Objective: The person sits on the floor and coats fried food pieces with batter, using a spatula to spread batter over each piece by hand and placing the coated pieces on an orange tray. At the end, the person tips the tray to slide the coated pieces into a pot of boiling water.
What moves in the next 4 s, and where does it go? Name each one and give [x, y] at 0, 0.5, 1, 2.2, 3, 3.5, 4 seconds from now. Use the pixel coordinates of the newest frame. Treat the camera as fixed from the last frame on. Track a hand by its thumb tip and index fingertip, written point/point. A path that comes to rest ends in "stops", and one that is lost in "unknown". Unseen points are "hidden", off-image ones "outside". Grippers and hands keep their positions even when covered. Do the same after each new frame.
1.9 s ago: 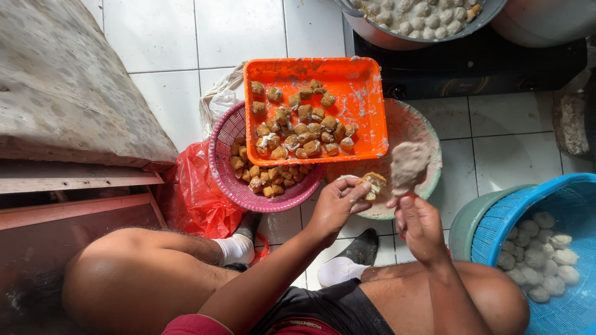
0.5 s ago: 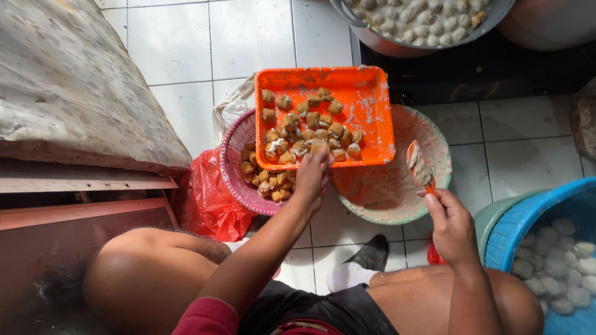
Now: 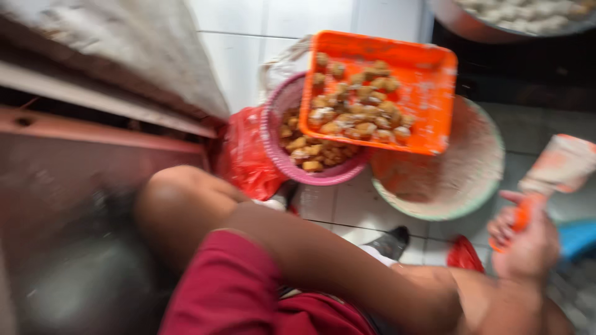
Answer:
orange spatula: [548, 181] [540, 189] [429, 185] [463, 187] [483, 185] [486, 182] [435, 185]
fried tofu piece: hidden hidden hidden [340, 160] [436, 209] [427, 212] [399, 177]
right hand: [538, 203]/[509, 196] [519, 202]/[515, 192] [421, 198]/[422, 188] [458, 213]/[451, 213] [440, 211]/[447, 208] [448, 205]/[450, 203] [449, 206]/[422, 214]

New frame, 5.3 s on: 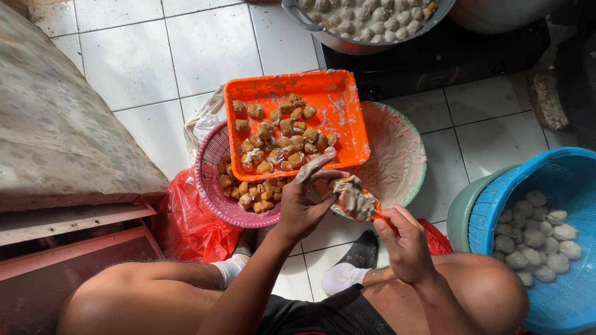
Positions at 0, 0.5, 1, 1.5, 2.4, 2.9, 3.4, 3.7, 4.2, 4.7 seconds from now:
orange spatula: [365, 207] [438, 177] [448, 178] [354, 193] [399, 185] [408, 180] [404, 180] [403, 180] [368, 189] [380, 192]
fried tofu piece: [342, 186] [337, 188] [311, 118] stops
fried tofu piece: hidden hidden hidden hidden hidden [352, 204] [372, 209] [369, 207] [352, 190] [351, 187]
left hand: [339, 193]/[332, 153] [336, 181]/[334, 177] [302, 184]/[298, 172] [271, 204]/[264, 191] [272, 197]/[268, 185] [345, 209]/[346, 199] [370, 206]/[377, 200] [368, 206]/[369, 208] [357, 198]/[351, 174] [355, 198]/[352, 179]
right hand: [380, 221]/[377, 221] [441, 197]/[419, 206] [446, 191]/[430, 189] [367, 209]/[365, 199] [408, 208]/[403, 206] [387, 211]/[392, 204] [382, 214]/[385, 206] [385, 209]/[384, 207] [383, 205]/[374, 205] [388, 208]/[392, 199]

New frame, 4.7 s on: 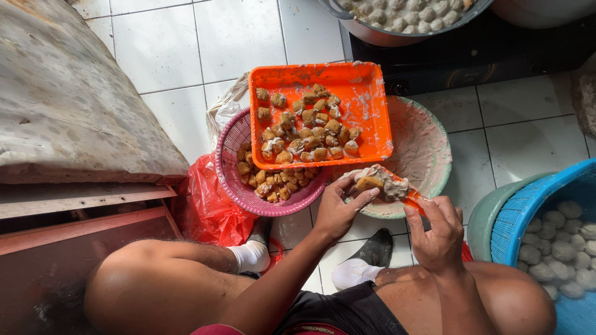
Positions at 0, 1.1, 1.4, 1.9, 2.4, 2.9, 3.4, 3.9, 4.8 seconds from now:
orange spatula: [400, 190] [389, 193] [361, 196] [394, 200] [412, 180] [424, 182] [426, 178] [432, 177] [398, 186]
fried tofu piece: [370, 183] [302, 121] stops
fried tofu piece: hidden hidden hidden hidden hidden [308, 182] [399, 208] [396, 208] [374, 187]
left hand: [374, 194]/[373, 175] [296, 190]/[286, 179] [292, 194]/[283, 177] [293, 171]/[294, 170] [298, 177]/[294, 174] [321, 186]/[313, 184] [393, 206]/[398, 200] [390, 209]/[397, 199] [373, 191]/[380, 176]
right hand: [408, 207]/[414, 198] [404, 208]/[398, 196] [379, 209]/[374, 198] [410, 215]/[402, 213] [419, 207]/[412, 201] [408, 206]/[408, 208] [394, 212]/[406, 201] [404, 212]/[412, 200] [409, 205]/[406, 200]

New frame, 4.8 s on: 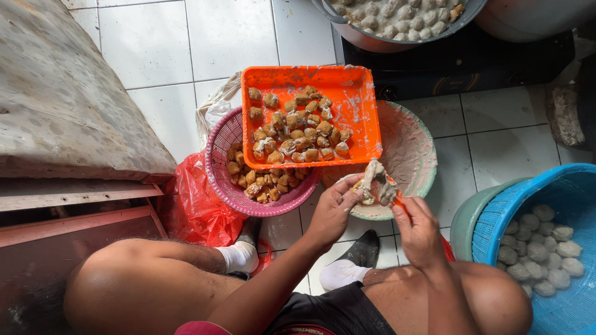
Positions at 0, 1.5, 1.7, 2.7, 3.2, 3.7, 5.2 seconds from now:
orange spatula: [386, 188] [413, 184] [370, 194] [427, 171] [438, 178] [414, 179] [388, 182]
fried tofu piece: [363, 189] [279, 87] stops
fried tofu piece: hidden hidden hidden hidden [299, 185] [384, 204] [355, 179]
left hand: [362, 193]/[370, 178] [320, 162]/[321, 163] [310, 197]/[308, 199] [284, 192]/[283, 186] [303, 188]/[299, 183] [383, 207]/[382, 198] [352, 194]/[361, 162]
right hand: [397, 206]/[394, 202] [416, 203]/[412, 199] [385, 203]/[386, 203] [426, 200]/[420, 197] [418, 199]/[420, 202] [388, 208]/[392, 200] [400, 201]/[402, 199]

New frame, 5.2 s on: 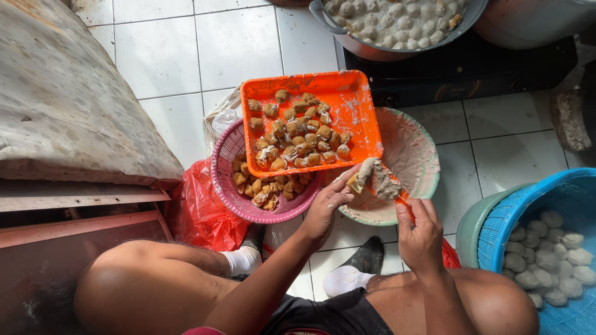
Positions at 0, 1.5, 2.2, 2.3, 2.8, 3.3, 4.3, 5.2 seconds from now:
orange spatula: [388, 185] [414, 175] [352, 207] [360, 210] [378, 204] [386, 194] stops
fried tofu piece: [357, 183] [271, 109] stops
fried tofu piece: hidden hidden hidden hidden hidden [344, 209] [354, 185] [353, 184]
left hand: [352, 197]/[361, 166] [289, 137]/[267, 122] [279, 182]/[274, 186] [285, 184]/[281, 180] [292, 190]/[291, 187] [342, 212]/[342, 200] [359, 184]/[358, 189] [359, 193]/[357, 170]
right hand: [400, 205]/[402, 202] [413, 199]/[399, 201] [366, 213]/[364, 210] [373, 216]/[367, 210] [384, 224]/[377, 221] [366, 217]/[374, 217] [391, 209]/[377, 218] [392, 208]/[397, 201]

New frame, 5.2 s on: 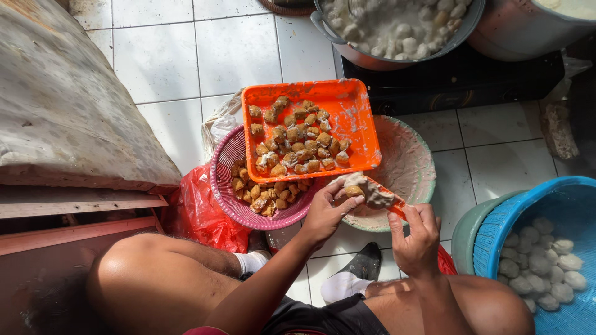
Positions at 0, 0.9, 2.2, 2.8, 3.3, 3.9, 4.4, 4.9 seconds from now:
orange spatula: [384, 197] [377, 194] [382, 210] [382, 210] [382, 210] [382, 210] [382, 210] [371, 212]
wire skimmer with wooden handle: [359, 7] [359, 7] [359, 7] [418, 1] [452, 5] [399, 50] [409, 55] [408, 53]
fried tofu piece: [353, 191] [281, 136] [276, 133] stops
left hand: [359, 200]/[357, 177] [296, 142]/[278, 133] [319, 211]/[322, 202] [328, 211]/[332, 201] [327, 224]/[330, 216] [323, 223]/[326, 216] [303, 205]/[302, 197] [275, 203]/[273, 193]
right hand: [391, 215]/[396, 208] [390, 212]/[384, 211] [510, 76]/[545, 59] [418, 121]/[423, 115] [430, 118]/[450, 115] [399, 95]/[397, 102] [423, 121]/[408, 127] [390, 219]/[390, 205]

